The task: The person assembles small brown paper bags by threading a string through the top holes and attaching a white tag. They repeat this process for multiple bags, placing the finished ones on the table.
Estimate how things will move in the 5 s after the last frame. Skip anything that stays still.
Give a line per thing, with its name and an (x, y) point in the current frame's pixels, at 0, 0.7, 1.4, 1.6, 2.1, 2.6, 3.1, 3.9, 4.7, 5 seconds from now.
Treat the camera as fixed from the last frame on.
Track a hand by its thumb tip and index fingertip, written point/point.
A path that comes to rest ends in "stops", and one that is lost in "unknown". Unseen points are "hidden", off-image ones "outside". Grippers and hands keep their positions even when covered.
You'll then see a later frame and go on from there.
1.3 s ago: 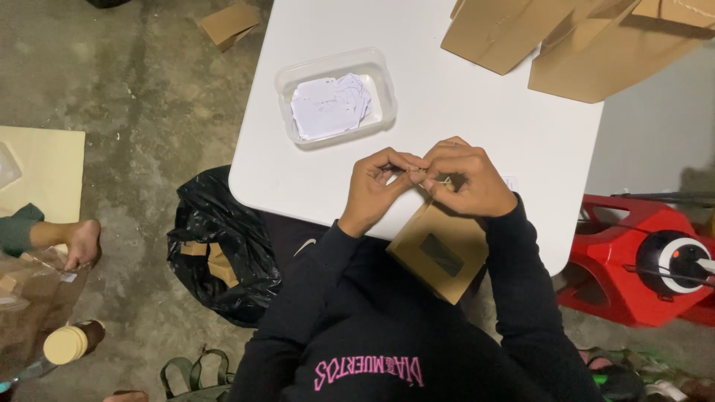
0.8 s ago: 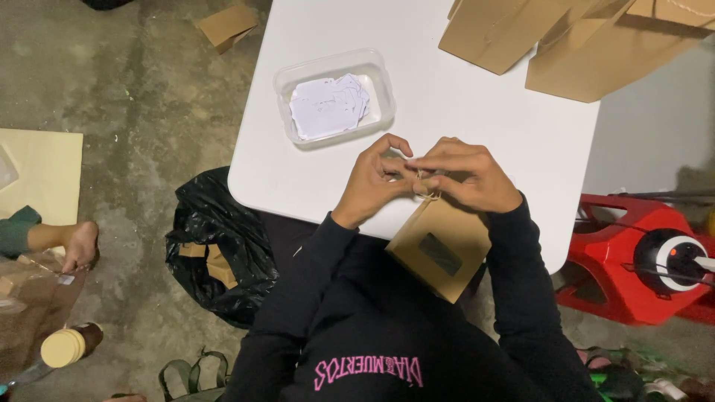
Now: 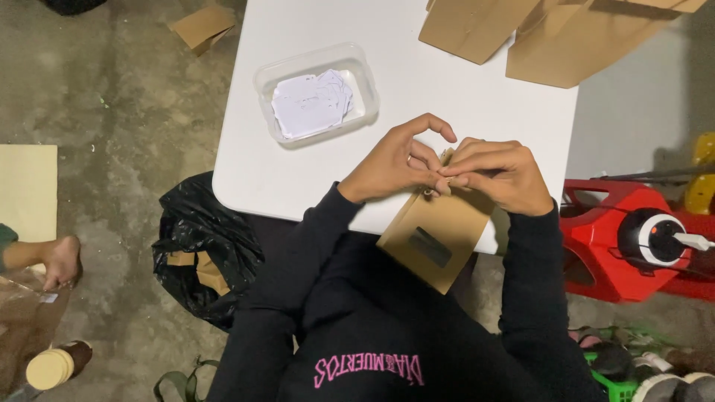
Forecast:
twine string: (438, 178) (463, 139) (453, 141) (452, 144) (452, 150) (461, 153) (451, 152) (447, 161) (457, 165) (452, 165)
left hand: (448, 192)/(459, 140) (446, 142)/(446, 154) (447, 135)/(453, 154) (447, 135)/(454, 156) (447, 150)/(457, 141) (451, 157)/(458, 155) (447, 150)/(452, 144) (446, 159)/(452, 160) (447, 165)/(448, 152) (433, 157)/(436, 149)
right hand: (447, 181)/(441, 176) (484, 132)/(488, 137) (463, 136)/(462, 142) (461, 136)/(459, 141) (462, 142)/(461, 147) (467, 142)/(463, 146) (453, 160)/(457, 152) (436, 170)/(448, 157) (446, 166)/(451, 166) (470, 151)/(467, 176)

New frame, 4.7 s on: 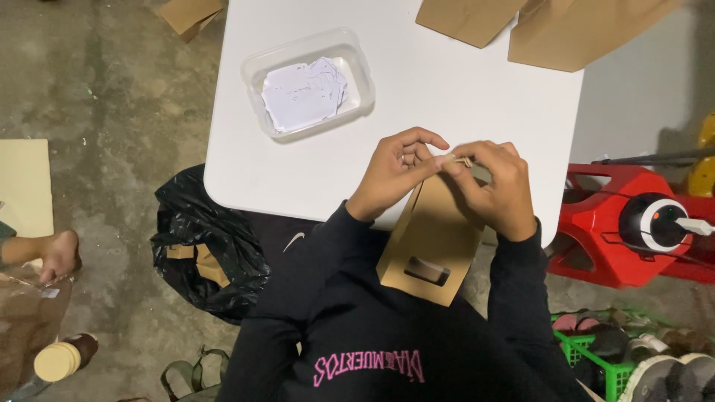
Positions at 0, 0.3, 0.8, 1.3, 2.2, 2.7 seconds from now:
brown paper bag with window: (432, 234) (433, 232) (434, 227) (439, 206) (448, 217) (467, 199)
twine string: (456, 160) (451, 159) (385, 171) (507, 156) (527, 173) (515, 181)
left hand: (446, 160)/(447, 145) (431, 151)/(434, 142) (431, 167)/(420, 173) (429, 189)/(407, 154) (435, 208)/(430, 177) (442, 211)/(436, 165)
right hand: (444, 162)/(450, 161) (470, 145)/(467, 170) (444, 167)/(444, 160) (570, 153)/(579, 144) (593, 198)/(605, 187) (586, 203)/(593, 189)

